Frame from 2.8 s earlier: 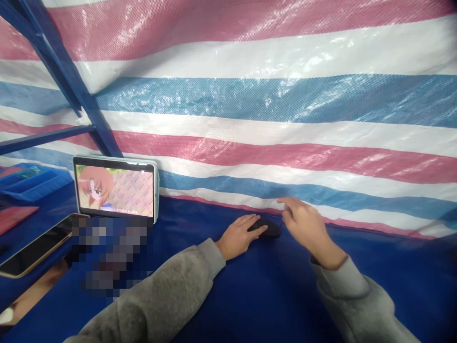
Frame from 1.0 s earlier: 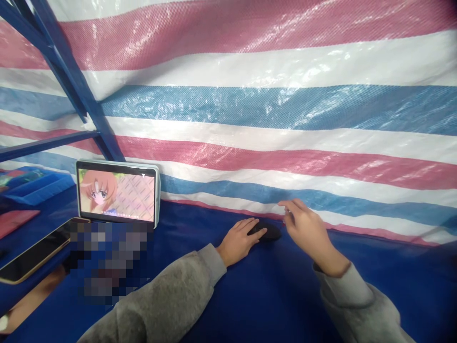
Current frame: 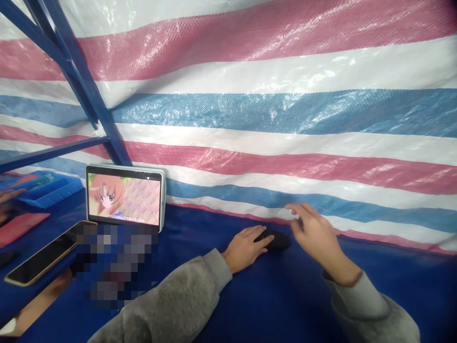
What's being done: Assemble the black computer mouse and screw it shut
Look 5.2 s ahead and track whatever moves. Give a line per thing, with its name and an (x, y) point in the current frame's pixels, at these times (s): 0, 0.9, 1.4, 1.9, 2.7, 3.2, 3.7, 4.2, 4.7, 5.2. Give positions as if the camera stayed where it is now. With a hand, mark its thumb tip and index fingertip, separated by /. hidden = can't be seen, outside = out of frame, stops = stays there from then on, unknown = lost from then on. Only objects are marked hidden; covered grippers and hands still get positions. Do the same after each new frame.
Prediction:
right hand: (297, 219)/(286, 209) (294, 218)/(284, 213) (296, 219)/(286, 211) (295, 215)/(285, 209) (294, 215)/(287, 204) (290, 212)/(286, 201) (293, 211)/(287, 201) (294, 215)/(285, 209) (290, 214)/(285, 203) (294, 211)/(289, 201)

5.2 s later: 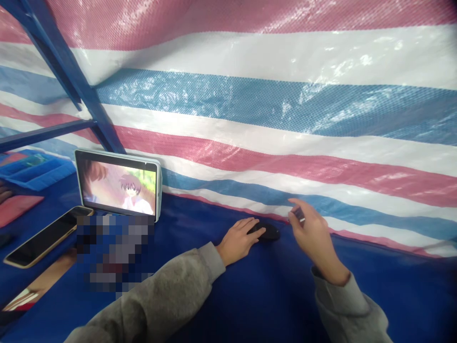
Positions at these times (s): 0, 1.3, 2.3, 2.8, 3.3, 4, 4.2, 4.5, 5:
small screwdriver with clear and red handle: (298, 214) (256, 263) stops
black mouse top shell: hidden (260, 231) (260, 237) (261, 227) (259, 224) (260, 225) (259, 222) stops
black mouse base: (265, 232) (257, 239) (258, 244) stops
small green and brown circuit board: hidden hidden hidden (256, 241) (256, 241) (258, 243) (263, 234) (265, 229) (265, 228)
left hand: (257, 239)/(266, 230) (253, 227)/(257, 222) (256, 253)/(261, 224) (251, 229)/(255, 217) (245, 221)/(248, 210) (254, 244)/(261, 235) (259, 236)/(263, 229) (260, 233)/(266, 224) (257, 231)/(262, 222)
right hand: (292, 213)/(288, 201) (268, 241)/(263, 231) (264, 247)/(263, 229) (270, 236)/(269, 223) (275, 234)/(270, 220) (277, 237)/(270, 226) (268, 241)/(267, 225) (268, 237)/(271, 222) (272, 237)/(273, 223)

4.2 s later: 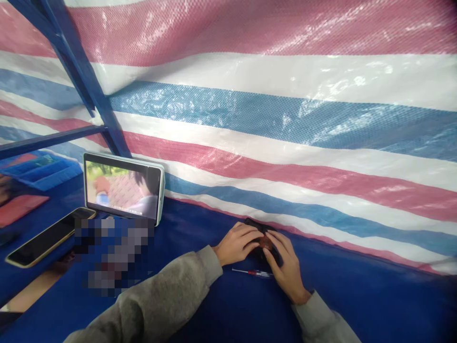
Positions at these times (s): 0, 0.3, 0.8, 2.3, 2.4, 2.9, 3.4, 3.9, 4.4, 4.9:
left hand: (259, 244)/(264, 237) (261, 241)/(267, 232) (257, 239)/(263, 230) (260, 243)/(264, 227) (260, 244)/(263, 228) (260, 242)/(260, 227) (261, 243)/(261, 227) (260, 242)/(264, 227) (264, 253)/(266, 235) (263, 249)/(266, 235)
right hand: (269, 250)/(267, 234) (269, 246)/(272, 231) (273, 245)/(274, 231) (272, 246)/(271, 253) (272, 246)/(271, 253) (268, 248)/(273, 232) (270, 247)/(273, 232) (271, 247)/(274, 232) (276, 245)/(273, 257) (279, 246)/(272, 244)

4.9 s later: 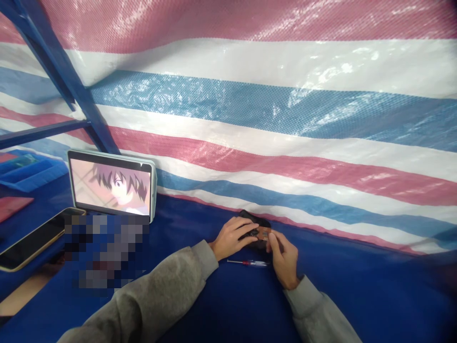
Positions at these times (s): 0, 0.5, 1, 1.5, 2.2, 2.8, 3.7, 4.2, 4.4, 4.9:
small green and brown circuit board: (261, 233) (261, 233) (260, 233) (255, 241) (253, 240) (254, 241) (254, 240) (255, 239) (255, 236) hidden
left hand: (256, 239)/(259, 226) (255, 238)/(258, 226) (255, 237)/(258, 226) (251, 242)/(251, 236) (250, 240)/(251, 234) (251, 243)/(250, 237) (253, 243)/(252, 236) (253, 241)/(253, 230) (253, 240)/(252, 229) (253, 239)/(248, 211)
right hand: (271, 236)/(265, 235) (264, 239)/(264, 228) (264, 239)/(262, 231) (274, 238)/(270, 228) (276, 234)/(271, 230) (275, 234)/(269, 230) (266, 233)/(263, 226) (275, 230)/(273, 225) (278, 229)/(277, 227) (280, 228)/(275, 229)

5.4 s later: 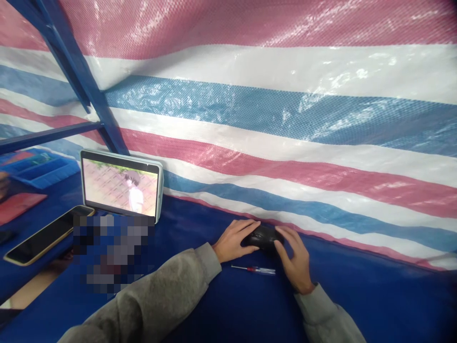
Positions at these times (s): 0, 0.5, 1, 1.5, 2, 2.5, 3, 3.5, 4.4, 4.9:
left hand: (258, 249)/(260, 223) (257, 262)/(261, 222) (254, 255)/(259, 224) stops
right hand: (277, 242)/(275, 229) (269, 249)/(270, 230) (264, 252)/(262, 232) (263, 251)/(261, 233) (263, 251)/(261, 233) (263, 251)/(260, 233) stops

